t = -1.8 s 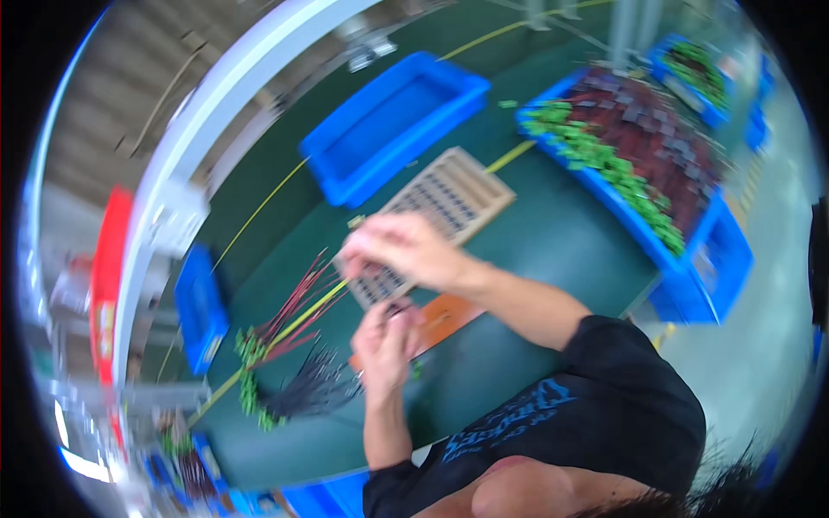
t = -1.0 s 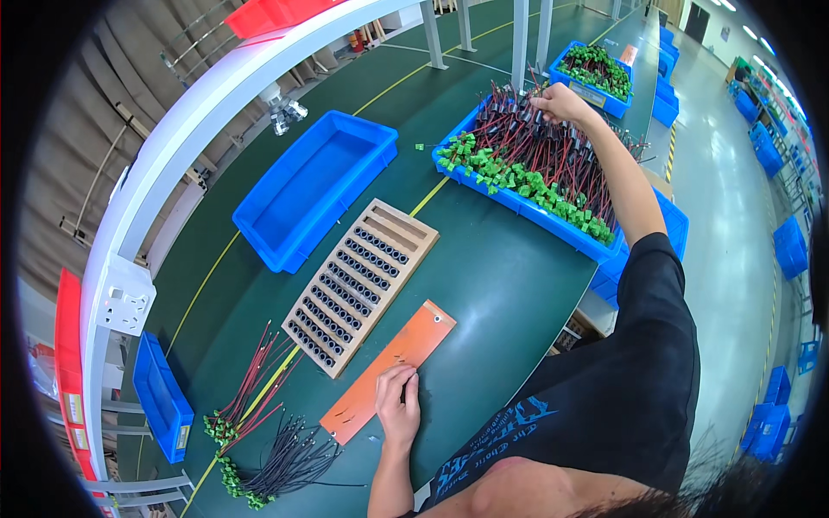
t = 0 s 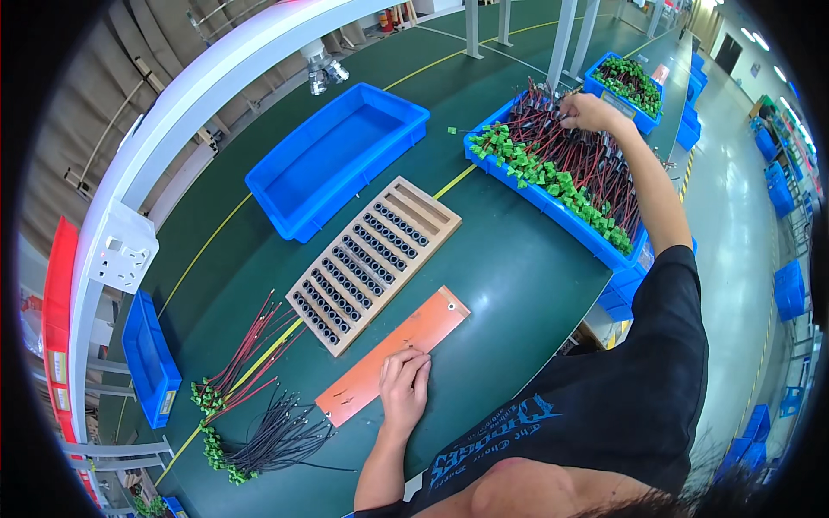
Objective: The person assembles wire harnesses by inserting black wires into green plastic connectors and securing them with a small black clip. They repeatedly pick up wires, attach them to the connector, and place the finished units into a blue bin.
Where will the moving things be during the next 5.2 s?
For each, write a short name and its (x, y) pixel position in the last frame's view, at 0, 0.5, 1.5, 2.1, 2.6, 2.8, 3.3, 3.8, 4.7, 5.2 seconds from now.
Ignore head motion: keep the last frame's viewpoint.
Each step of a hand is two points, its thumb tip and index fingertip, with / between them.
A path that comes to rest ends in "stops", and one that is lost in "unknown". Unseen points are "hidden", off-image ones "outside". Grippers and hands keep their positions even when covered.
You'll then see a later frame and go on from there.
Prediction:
black cylindrical ferrite core: hidden hidden hidden (429, 233) (431, 230) (434, 219) (436, 211) (432, 196) (413, 337) (422, 334)
black wire with green connector: hidden hidden hidden hidden (252, 410) (245, 409) (222, 401) (182, 478) (377, 424) (384, 413)
red wire with green connector: hidden hidden (241, 403) (241, 403) (241, 403) (247, 396) (231, 402) (177, 472) (379, 426) (373, 414)
left hand: (426, 364)/(426, 359) (425, 365)/(424, 359) (411, 392)/(408, 380) (291, 417)/(287, 402) (260, 408)/(256, 399) (249, 399)/(247, 392) (225, 398)/(219, 388) (142, 483)/(135, 470) (424, 355)/(426, 353) (421, 359)/(425, 354)
right hand: (567, 122)/(566, 111) (570, 122)/(566, 110) (412, 227)/(404, 213) (431, 234)/(431, 225) (438, 223)/(435, 215) (438, 212)/(433, 205) (437, 210)/(432, 203) (435, 196)/(430, 184) (415, 340)/(401, 335) (427, 329)/(418, 325)

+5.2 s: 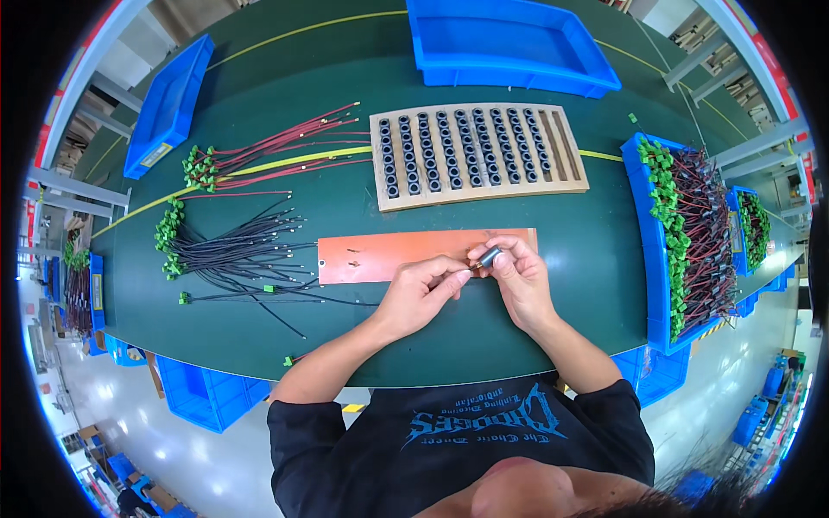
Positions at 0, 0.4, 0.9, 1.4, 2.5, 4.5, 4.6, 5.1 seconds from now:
black cylindrical ferrite core: (488, 256) (485, 261) (472, 275) (481, 263) (422, 251) (416, 245) stops
black wire with green connector: (382, 304) (379, 304) (377, 311) (412, 285) (470, 240) (463, 236) (464, 234) (471, 236)
red wire with green connector: (381, 300) (377, 298) (380, 306) (418, 285) (469, 241) (460, 233) stops
left hand: (464, 279)/(468, 277) (462, 278)/(467, 277) (467, 288)/(459, 248) (438, 284)/(442, 245) (340, 292)/(345, 258) (339, 269)/(341, 255) (340, 267)/(340, 255) (344, 270)/(345, 260)
right hand: (498, 256)/(489, 245) (492, 264)/(485, 250) (477, 277)/(462, 256) (491, 263)/(476, 238) (436, 245)/(422, 239) (427, 243)/(416, 234) stops

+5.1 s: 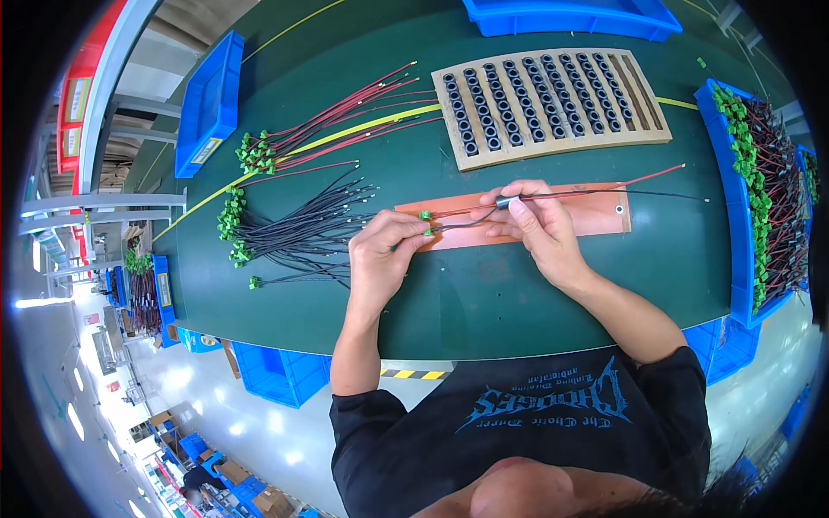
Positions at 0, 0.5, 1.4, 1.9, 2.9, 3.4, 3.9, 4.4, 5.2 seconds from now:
black cylindrical ferrite core: (504, 203) (494, 206) (488, 216) (493, 225) (545, 190) (545, 189) (541, 191) (545, 195) (538, 200)
black wire with green connector: (561, 193) (553, 183) (463, 194) (468, 200) (529, 167) (535, 170) (541, 184) (551, 193) (538, 189)
red wire with green connector: (554, 192) (539, 185) (461, 187) (470, 195) (530, 164) (535, 166) (537, 181) (553, 188) (539, 183)
left hand: (425, 237)/(425, 226) (429, 231)/(425, 210) (378, 165)/(382, 141) (483, 184)/(484, 178) (511, 196)/(507, 194) (515, 199)/(510, 193) (522, 205)/(519, 203) (532, 211)/(529, 205) (523, 212)/(519, 210)
right hand: (515, 203)/(501, 191) (500, 208)/(482, 190) (476, 220)/(473, 211) (499, 229)/(496, 214) (551, 191)/(543, 176) (551, 190)/(543, 175) (552, 190)/(544, 180) (554, 187)/(546, 175) (544, 199)/(548, 166)

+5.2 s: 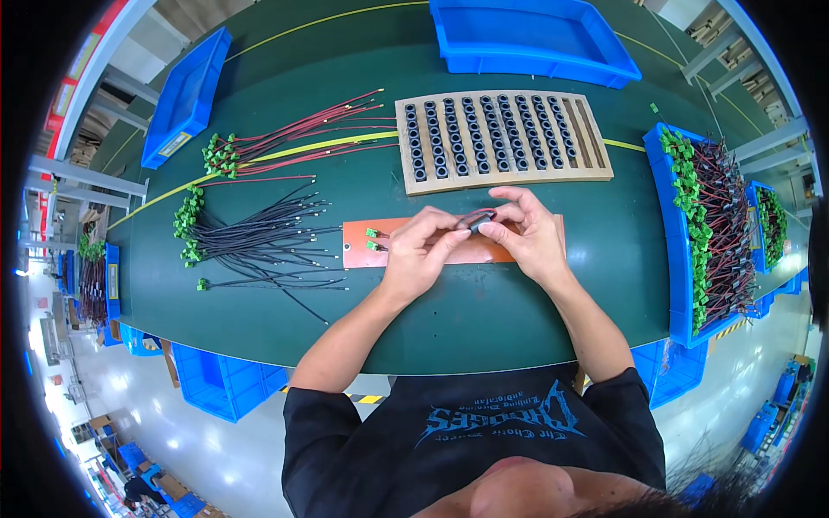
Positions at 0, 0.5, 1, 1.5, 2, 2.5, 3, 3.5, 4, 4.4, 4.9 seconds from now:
black cylindrical ferrite core: (478, 227) (466, 223) (479, 239) (491, 234) (490, 234) (489, 233) (479, 237) stops
black wire with green connector: (479, 216) (465, 212) (472, 242) (480, 253) (478, 254) (476, 254) (476, 244) (470, 247) stops
red wire with green connector: (481, 211) (466, 208) (474, 237) (476, 260) (473, 262) (471, 261) (481, 246) (475, 243) (475, 238) (471, 238) (468, 236)
left hand: (463, 236)/(459, 235) (462, 236)/(451, 231) (472, 242)/(476, 224) (486, 236)/(491, 238) (483, 232)/(489, 233) (483, 230)/(490, 236) (456, 242)/(464, 231) (455, 248)/(463, 236) (477, 252)/(474, 240) (473, 251)/(470, 242) (478, 248)/(474, 229)
right hand: (484, 226)/(491, 196) (482, 219)/(478, 210) (521, 207)/(510, 206) (504, 227)/(496, 222) (509, 223)/(493, 225) (504, 229)/(488, 224) (503, 223)/(498, 230) (503, 233)/(511, 236) (504, 235)/(514, 236) (517, 229)/(525, 233) (530, 224)/(537, 229)

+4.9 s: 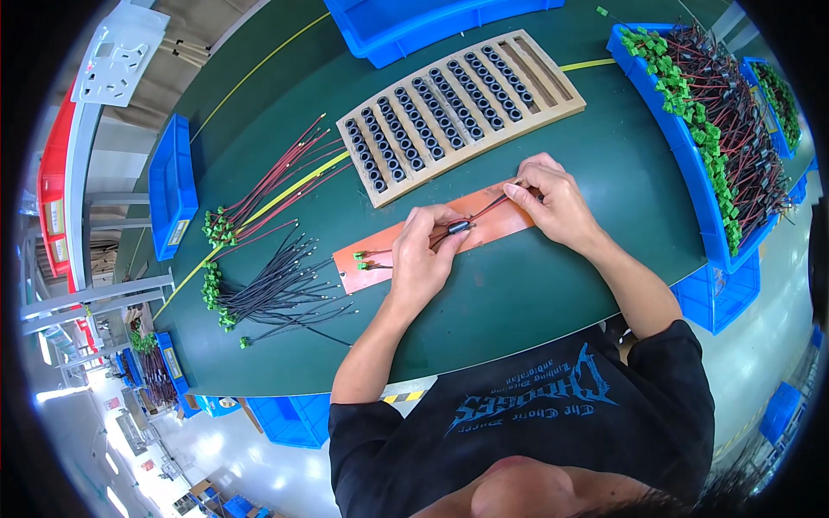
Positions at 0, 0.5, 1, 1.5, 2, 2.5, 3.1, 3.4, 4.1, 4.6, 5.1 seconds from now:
left hand: (465, 233)/(453, 217) (467, 236)/(457, 220) (463, 234)/(457, 225) (465, 233)/(456, 226) (414, 253)/(404, 236) (391, 264)/(384, 254) (427, 243)/(426, 239) (427, 247)/(428, 236) (367, 274)/(359, 265) (374, 261)/(363, 242) (464, 233)/(459, 218)

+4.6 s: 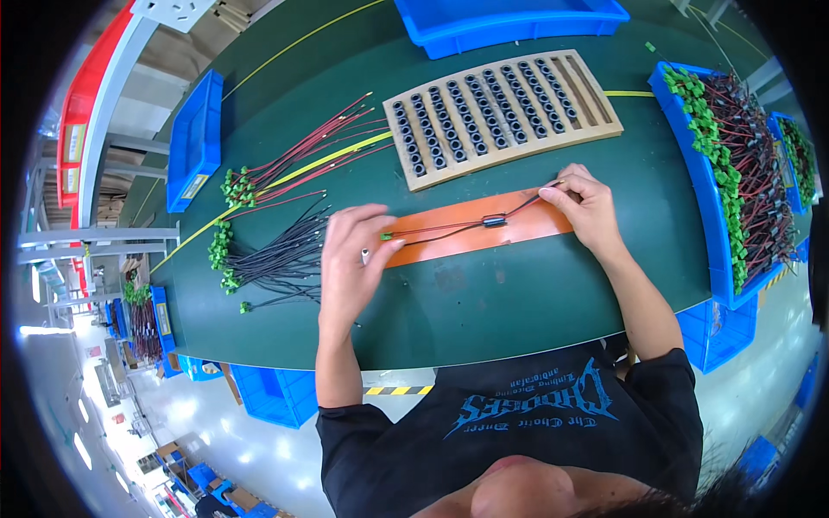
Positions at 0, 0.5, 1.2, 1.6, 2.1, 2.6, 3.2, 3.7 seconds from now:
black cylindrical ferrite core: (494, 220) (489, 223) (488, 227) (478, 229) (483, 227) (486, 223) (483, 227) (473, 223)
left hand: (400, 244)/(394, 222) (490, 231)/(488, 216) (496, 235)/(491, 210) (485, 236)/(478, 215) (490, 233)/(480, 213) (485, 234)/(484, 215) (492, 241)/(492, 216) (477, 233)/(479, 211)
right hand: (542, 194)/(548, 195) (538, 192)/(547, 197) (533, 199)/(545, 202) (533, 198)/(547, 203) (544, 187)/(553, 192) (547, 191)/(557, 196) (549, 201)/(548, 195) (525, 219)/(524, 191)

